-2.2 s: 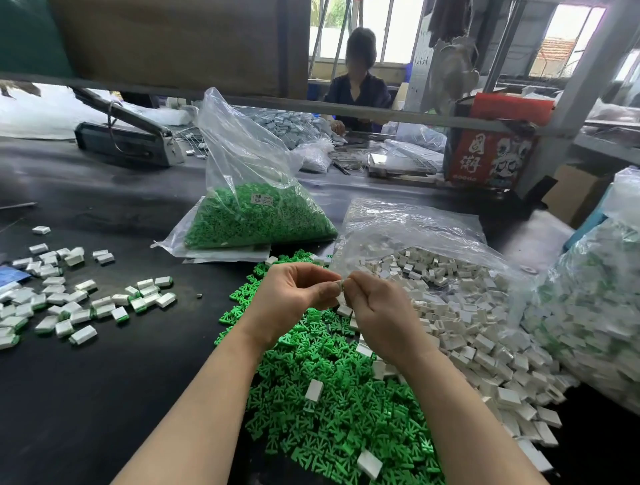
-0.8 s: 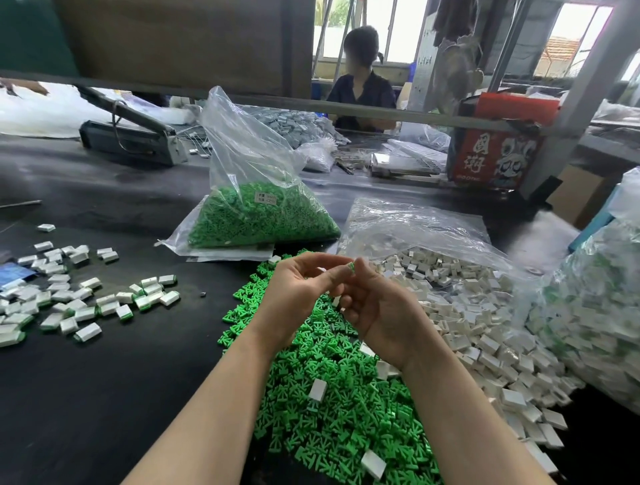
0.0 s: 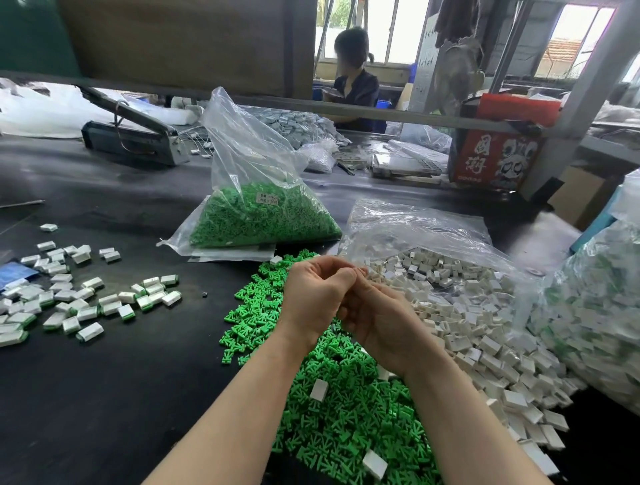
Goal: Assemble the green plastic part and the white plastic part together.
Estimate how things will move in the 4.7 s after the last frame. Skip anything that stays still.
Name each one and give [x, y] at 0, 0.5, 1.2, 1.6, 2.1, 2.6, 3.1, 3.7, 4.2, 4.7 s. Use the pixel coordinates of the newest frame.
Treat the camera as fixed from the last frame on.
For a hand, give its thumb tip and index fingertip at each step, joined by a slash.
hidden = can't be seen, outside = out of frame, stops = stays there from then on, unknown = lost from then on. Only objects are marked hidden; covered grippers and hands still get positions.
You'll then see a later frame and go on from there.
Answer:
white plastic housing: hidden hidden hidden hidden hidden hidden hidden [360, 268] [232, 267] [208, 279]
green plastic clip: hidden hidden hidden hidden hidden hidden hidden [358, 260] [235, 264] hidden
left hand: [356, 276]/[369, 278] [349, 277]/[368, 279] [356, 277]/[379, 276] [358, 275]/[382, 277] [359, 276]/[380, 279] [359, 279]/[380, 282] [356, 275]/[380, 278] [357, 270]/[377, 257] [237, 274]/[233, 254] [165, 298]/[162, 284]
right hand: [346, 275]/[328, 287] [349, 273]/[326, 288] [347, 265]/[322, 280] [346, 271]/[320, 276] [346, 269]/[322, 274] [344, 269]/[322, 276] [359, 262]/[344, 298] [376, 253]/[362, 300] [376, 266]/[368, 294] [368, 302]/[364, 307]

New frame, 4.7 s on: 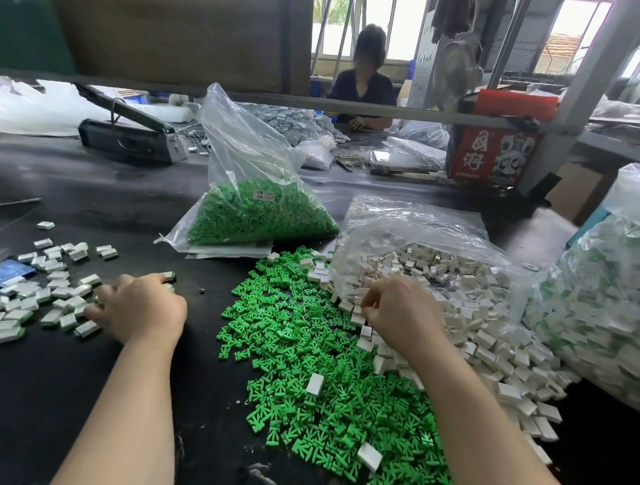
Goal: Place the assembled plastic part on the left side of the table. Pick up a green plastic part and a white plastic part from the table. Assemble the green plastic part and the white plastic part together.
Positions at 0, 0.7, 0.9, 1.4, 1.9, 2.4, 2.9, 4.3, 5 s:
white plastic housing: [203, 274] [165, 292] stops
white plastic housing: hidden hidden hidden [351, 262] [336, 254] [321, 247] [331, 250] [340, 256] [336, 267]
left hand: [162, 295]/[159, 280] [308, 283]/[310, 281] [318, 290]/[321, 286] [361, 280]/[359, 259] [324, 249]/[335, 239] [316, 254]/[324, 243] [330, 257]/[334, 242] [345, 264]/[347, 258] [343, 276]/[343, 266]
right hand: [364, 297]/[360, 302] [361, 301]/[370, 311] [365, 304]/[369, 308] [354, 269]/[351, 267] [317, 329]/[319, 312] [321, 315]/[325, 313] [353, 261]/[357, 256] [350, 259]/[349, 249] [345, 267]/[347, 265]

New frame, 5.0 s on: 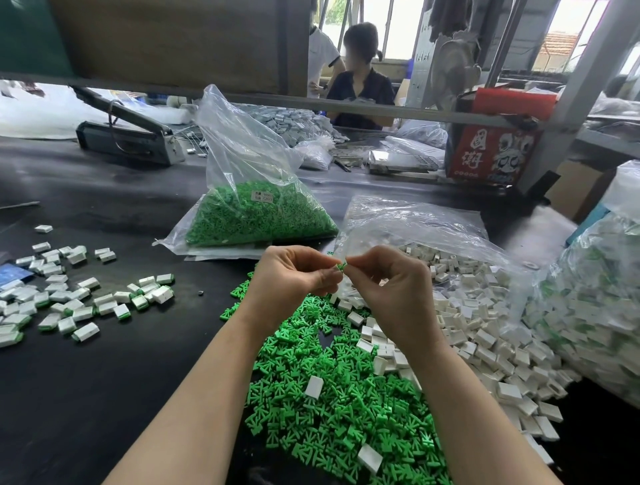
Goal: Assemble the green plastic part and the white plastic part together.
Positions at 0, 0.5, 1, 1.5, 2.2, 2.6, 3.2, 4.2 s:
white plastic housing: [335, 268] [343, 265] [336, 258] [341, 252] hidden hidden hidden hidden
green plastic clip: [341, 265] [347, 263] [338, 255] [345, 248] hidden hidden hidden hidden
left hand: [342, 276]/[342, 267] [347, 272]/[348, 265] [341, 263]/[342, 255] [347, 259]/[346, 248] [344, 259]/[350, 254] [343, 266]/[356, 264] [346, 271]/[350, 283] [357, 268]/[358, 283]
right hand: [344, 267]/[346, 266] [347, 266]/[348, 260] [343, 270]/[341, 253] [364, 254]/[354, 251] [351, 258]/[333, 268] [348, 258]/[330, 285] [346, 260]/[330, 297] [346, 261]/[349, 295]

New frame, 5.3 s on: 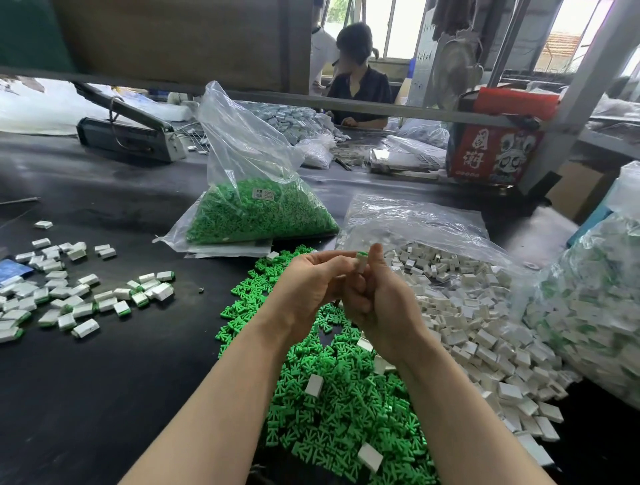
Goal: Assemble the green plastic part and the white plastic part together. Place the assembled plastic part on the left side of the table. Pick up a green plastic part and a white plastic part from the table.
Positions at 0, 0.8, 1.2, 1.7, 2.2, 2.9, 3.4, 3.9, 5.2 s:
white plastic housing: [360, 264] [272, 253] [222, 271] [165, 293] stops
green plastic clip: [361, 255] [276, 250] hidden hidden hidden hidden hidden hidden hidden
white plastic housing: hidden hidden hidden hidden [335, 279] [324, 252] [316, 256] [329, 254] [336, 249]
green plastic clip: hidden hidden hidden hidden hidden hidden [328, 282] [348, 255] [344, 259]
left hand: [360, 266]/[368, 267] [277, 258]/[277, 256] [169, 282]/[168, 282] [261, 262]/[261, 261] [337, 276]/[336, 277] [321, 266]/[332, 241] [316, 260]/[325, 243] [330, 256]/[326, 244] [342, 258]/[333, 249]
right hand: [374, 245]/[360, 287] [367, 254]/[356, 288] [343, 291]/[349, 304] [364, 303]/[364, 312] [332, 282]/[333, 271] [310, 335]/[302, 329] [330, 285]/[328, 289] [352, 262]/[349, 257] [342, 266]/[360, 247]

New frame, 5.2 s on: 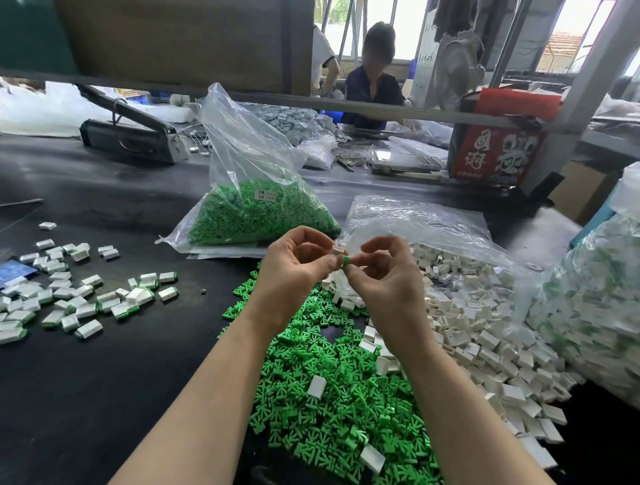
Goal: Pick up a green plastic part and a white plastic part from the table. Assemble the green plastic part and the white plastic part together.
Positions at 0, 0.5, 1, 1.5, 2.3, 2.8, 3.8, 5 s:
green plastic clip: [346, 260] [351, 257] [350, 254] [349, 254] [352, 255] [345, 260] [356, 263] [362, 267]
left hand: [344, 259]/[335, 250] [346, 257]/[336, 248] [346, 253]/[345, 243] [348, 258]/[347, 247] [351, 260]/[350, 253] [340, 265]/[344, 252] [351, 260]/[354, 287] [358, 262]/[376, 285]
right hand: [344, 267]/[362, 248] [354, 258]/[356, 260] [355, 253]/[358, 245] [354, 255]/[355, 244] [358, 256]/[358, 241] [348, 260]/[348, 248] [362, 255]/[357, 286] [361, 273]/[356, 294]

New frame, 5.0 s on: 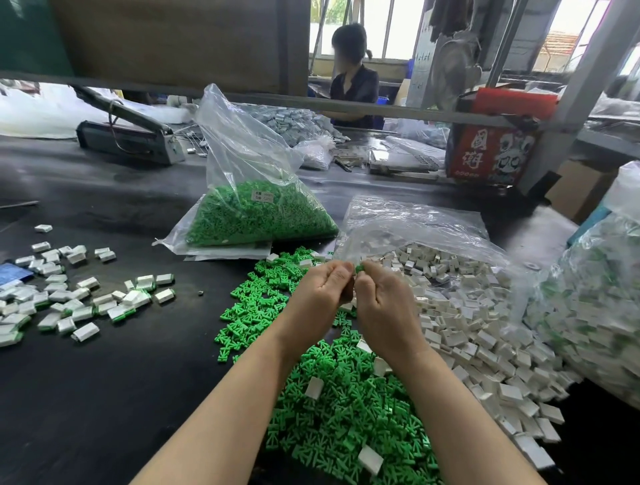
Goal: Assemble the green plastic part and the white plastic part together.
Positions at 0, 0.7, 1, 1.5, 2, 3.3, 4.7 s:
green plastic clip: [359, 268] [354, 271] [351, 271] [350, 256] [348, 267] [348, 267] hidden
left hand: [355, 263]/[373, 286] [349, 267]/[363, 288] [348, 267]/[360, 287] [344, 256]/[353, 284] [343, 268]/[339, 287] [340, 266]/[331, 287] [340, 273]/[330, 295]
right hand: [358, 274]/[353, 295] [347, 275]/[353, 292] [344, 273]/[351, 291] [353, 256]/[343, 280] [352, 262]/[355, 290] [350, 266]/[360, 293] [343, 270]/[348, 300]

